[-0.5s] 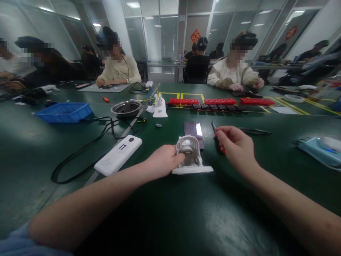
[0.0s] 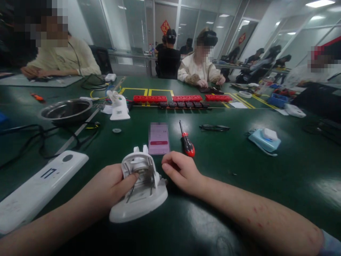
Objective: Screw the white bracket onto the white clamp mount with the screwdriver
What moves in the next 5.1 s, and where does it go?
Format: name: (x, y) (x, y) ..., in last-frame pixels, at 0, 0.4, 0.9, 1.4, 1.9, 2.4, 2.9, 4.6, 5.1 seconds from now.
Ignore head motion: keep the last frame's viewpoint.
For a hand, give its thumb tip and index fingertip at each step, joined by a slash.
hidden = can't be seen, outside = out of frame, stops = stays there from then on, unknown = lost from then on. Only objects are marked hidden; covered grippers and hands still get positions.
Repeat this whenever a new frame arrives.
white clamp mount: (140, 189) (145, 189) (147, 182) (146, 178) (146, 178) (147, 184) (145, 186) (142, 175) (150, 175)
white pronged bracket: (141, 151) (142, 152) (138, 153) (133, 153) (134, 153) (135, 153) (134, 154) hidden (130, 156)
red and black screwdriver: (186, 143) (186, 143) (186, 143) (186, 143) (186, 143) (186, 143) (186, 143) hidden outside
tiny dark nut: (234, 174) (231, 168) (220, 174) (106, 195) (121, 184) (119, 188) hidden hidden hidden
left hand: (140, 173)/(139, 182) (141, 176)/(141, 184) (137, 178)/(138, 185) (132, 176)/(137, 181) (133, 176)/(137, 182) (134, 177)/(137, 182) (144, 186)/(151, 171) (140, 176)/(147, 166) (143, 178)/(148, 167)
right hand: (164, 166)/(164, 167) (231, 167)/(229, 163) (218, 170)/(219, 170) (126, 187)/(137, 183) (141, 180)/(140, 180) (140, 177)/(138, 183) (139, 179)/(139, 136) unknown

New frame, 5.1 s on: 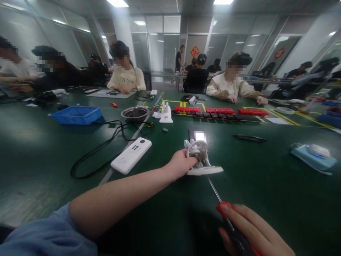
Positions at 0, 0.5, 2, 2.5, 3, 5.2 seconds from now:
white pronged bracket: (187, 144) (187, 144) (181, 150) (180, 150) (180, 149) (185, 153)
red and black screwdriver: (230, 220) hidden (274, 173) (272, 173) (267, 174) hidden
left hand: (197, 160)/(199, 155) (196, 160)/(199, 155) (203, 158)/(199, 150) (202, 158)/(198, 150) (202, 157)/(197, 150) (194, 152)/(200, 155)

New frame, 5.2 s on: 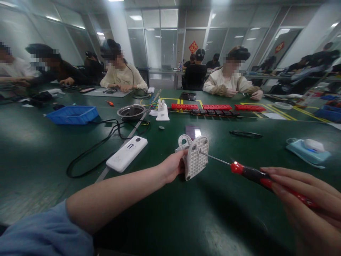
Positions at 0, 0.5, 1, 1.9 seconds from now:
white clamp mount: (194, 156) (196, 154) (206, 173) (202, 178)
white pronged bracket: (179, 150) (178, 145) (195, 147) (202, 153)
red and black screwdriver: hidden hidden (249, 149) (215, 138)
left hand: (187, 149)/(194, 151) (195, 153)/(196, 150) (203, 171)/(203, 156) (195, 177)/(208, 159)

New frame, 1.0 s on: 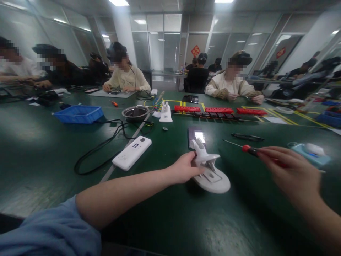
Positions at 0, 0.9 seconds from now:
white clamp mount: (210, 173) (205, 178)
white pronged bracket: (199, 148) (206, 154)
red and black screwdriver: (251, 151) (219, 140)
left hand: (207, 171)/(206, 157) (199, 176)/(211, 160)
right hand: (264, 156)/(260, 151) (207, 156)/(208, 150)

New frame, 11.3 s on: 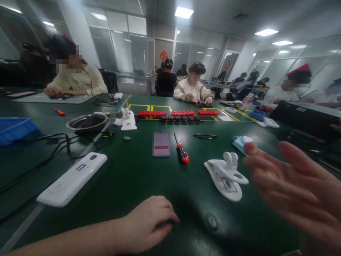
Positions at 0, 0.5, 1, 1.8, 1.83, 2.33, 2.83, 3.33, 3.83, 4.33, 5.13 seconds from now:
white clamp mount: (225, 179) (225, 179) (225, 179) (163, 206) (161, 207) (164, 205) (163, 201) (162, 199) (158, 184) (157, 186) (153, 181)
white pronged bracket: (230, 161) (230, 161) (230, 161) (159, 180) (156, 180) (149, 173) (157, 162) (188, 182) (195, 174) stops
left hand: (169, 228)/(181, 224) (172, 221)/(180, 219) (168, 223)/(179, 220) (160, 211)/(161, 166) (158, 209)/(161, 165) (157, 202)/(161, 174) (156, 202)/(162, 171) (158, 202)/(161, 171) (154, 189)/(153, 161) (154, 192)/(152, 162) (152, 180)/(152, 160)

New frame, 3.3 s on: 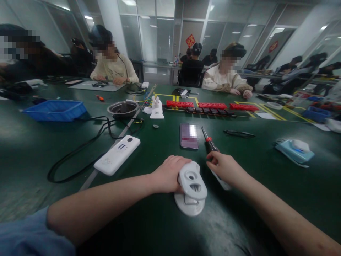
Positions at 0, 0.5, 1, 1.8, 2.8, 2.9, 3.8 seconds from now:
white clamp mount: (191, 190) (189, 176) (187, 177) (182, 171) (182, 172) (182, 171) (177, 171)
white pronged bracket: (222, 180) (237, 174) stops
small round metal washer: hidden hidden hidden (193, 175) (198, 167) (199, 164) hidden
left hand: (190, 193)/(193, 163) (190, 180)/(186, 152) (187, 182)/(185, 153) (184, 171)/(183, 151) (182, 173)/(179, 151) (182, 171)/(180, 151) (178, 166)/(181, 149)
right hand: (208, 162)/(206, 160) (222, 155)/(216, 155) (190, 157)/(184, 160) (195, 182)/(194, 186) (201, 165)/(198, 159) (206, 157)/(202, 151) (200, 173)/(191, 159)

